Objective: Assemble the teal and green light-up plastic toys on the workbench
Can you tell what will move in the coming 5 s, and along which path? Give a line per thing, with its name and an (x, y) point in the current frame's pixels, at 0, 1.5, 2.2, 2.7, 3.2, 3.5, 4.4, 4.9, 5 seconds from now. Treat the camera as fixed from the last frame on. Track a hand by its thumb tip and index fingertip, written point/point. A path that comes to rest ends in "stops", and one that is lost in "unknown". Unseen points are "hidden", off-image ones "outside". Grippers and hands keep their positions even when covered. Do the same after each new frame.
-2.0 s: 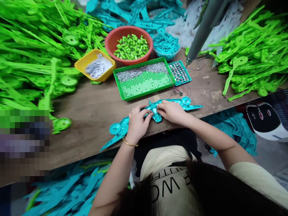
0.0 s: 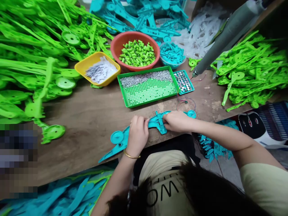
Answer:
teal plastic bow body shell: (158, 121) (158, 122) (157, 121) (157, 120) (167, 120) (168, 120) (168, 120) (168, 120) (172, 117)
green bow limb shell with channel: (40, 124) (40, 124) (40, 124) (40, 124) (40, 124) (40, 124) (68, 141) (65, 133) (97, 134)
thin red and black LED wire: hidden hidden (150, 121) (132, 122) (107, 138) (55, 193) (142, 118) (142, 119) (144, 116)
left hand: (148, 120)/(148, 123) (147, 120)/(147, 123) (144, 119)/(143, 123) (102, 121)/(98, 124) (55, 147)/(53, 152) (31, 203)/(34, 200) (103, 135)/(96, 127) (104, 122)/(96, 116) (129, 133)/(124, 125)
right hand: (166, 125)/(167, 124) (171, 128)/(167, 127) (171, 123)/(169, 123) (182, 124)/(189, 107) (189, 115)/(191, 100) (62, 204)/(55, 184) (144, 121)/(144, 121) (144, 122)/(143, 122) (146, 120)/(146, 120)

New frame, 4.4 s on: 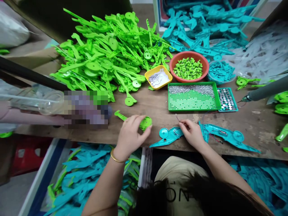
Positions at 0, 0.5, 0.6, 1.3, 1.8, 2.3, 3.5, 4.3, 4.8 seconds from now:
teal plastic bow body shell: (203, 130) (203, 130) (207, 129) (213, 129) (213, 129) (210, 129) stops
green bow limb shell with channel: (130, 120) (129, 114) (146, 122) (158, 123) (158, 124) (158, 124) (156, 121) (155, 122) (155, 125)
thin red and black LED wire: (179, 121) (178, 121) (180, 120) (186, 117) (185, 120) (167, 130) (157, 121) (156, 123) (158, 125)
left hand: (150, 124)/(148, 116) (152, 114)/(148, 109) (167, 129)/(164, 121) (178, 136)/(177, 127) (175, 136)/(175, 128) (163, 131)/(163, 126) (150, 117)/(151, 119) (147, 120)/(151, 117) (156, 128)/(160, 123)
right hand: (180, 124)/(178, 124) (179, 125)/(177, 124) (182, 124)/(180, 124) (188, 121)/(186, 121) (188, 122)/(186, 121) (171, 134)/(169, 132) (159, 125)/(158, 126) (160, 128)/(158, 125) (160, 126)/(159, 126)

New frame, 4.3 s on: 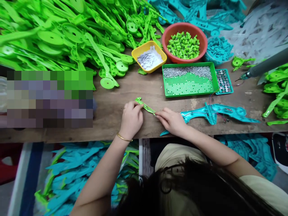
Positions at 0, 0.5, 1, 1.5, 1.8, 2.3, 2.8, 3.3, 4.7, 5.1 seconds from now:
green bow limb shell with channel: (151, 110) (151, 114) (153, 116) stops
thin red and black LED wire: (152, 112) (155, 113) (155, 117) (156, 117) (155, 115) (153, 114) (155, 116) stops
left hand: (141, 110)/(145, 105) (152, 117)/(157, 112) (150, 115)/(154, 113) (151, 112)/(152, 114) stops
right hand: (157, 117)/(154, 114) (157, 114)/(155, 114) (161, 120)/(160, 121) (162, 120)/(161, 121) (161, 120)/(160, 122) (154, 118)/(154, 119) (160, 119)/(160, 121) (162, 118)/(162, 121) (162, 117)/(161, 119) (161, 118)/(160, 119)

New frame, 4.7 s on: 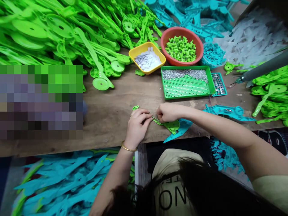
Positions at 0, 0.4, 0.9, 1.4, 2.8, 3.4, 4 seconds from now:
thin red and black LED wire: (155, 119) (156, 120) (156, 120) (158, 122) (169, 122) (173, 123) (175, 123)
left hand: (152, 118)/(153, 119) (152, 117)/(152, 118) (152, 118)/(153, 118) (152, 117)/(153, 118) (161, 131)/(166, 126) (168, 130)/(171, 125) (168, 130)/(172, 125)
right hand: (163, 121)/(161, 122) (161, 121)/(159, 123) (158, 123)/(160, 122) (167, 128)/(167, 129) (176, 121)/(178, 122) (178, 121)/(178, 122) (182, 124)/(181, 125)

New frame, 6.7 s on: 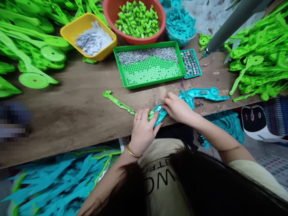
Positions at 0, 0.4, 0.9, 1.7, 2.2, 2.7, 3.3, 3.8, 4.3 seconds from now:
teal plastic bow body shell: (187, 98) (187, 98) (185, 96) (184, 86) (183, 88) stops
thin red and black LED wire: (159, 110) (159, 110) (162, 107) (164, 97) (164, 97) (145, 107) (142, 114) stops
translucent white curved blade insert: hidden hidden hidden hidden hidden (259, 50) (193, 97) (187, 95) (142, 106)
left hand: (160, 123)/(158, 112) (160, 123)/(158, 112) (160, 122)/(158, 111) (163, 115)/(158, 104) (110, 130)/(88, 119) (138, 111)/(140, 106) (134, 116)/(137, 113) (134, 115)/(137, 114) (136, 113)/(137, 115)
right hand: (163, 106)/(163, 107) (163, 106)/(163, 107) (171, 101)/(170, 102) (213, 59)/(210, 59) unknown

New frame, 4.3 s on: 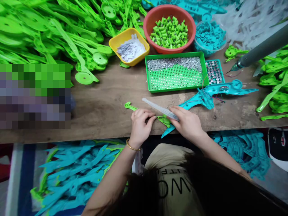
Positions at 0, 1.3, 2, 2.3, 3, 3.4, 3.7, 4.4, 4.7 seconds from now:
translucent white curved blade insert: (161, 109) (153, 111) (147, 111) (143, 109) (141, 119) (143, 120) (147, 122) stops
left hand: (155, 115)/(155, 117) (152, 117)/(155, 117) (152, 117)/(152, 117) (152, 118)/(153, 116) (121, 110)/(128, 104) (130, 111)/(128, 106) (130, 110)/(127, 106) unknown
right hand: (169, 117)/(167, 109) (162, 117)/(162, 115) (157, 115)/(158, 116) (157, 113)/(158, 113) (153, 128)/(146, 121) (156, 130)/(152, 121) (162, 129)/(164, 114) (164, 123)/(164, 115) (164, 123)/(164, 115)

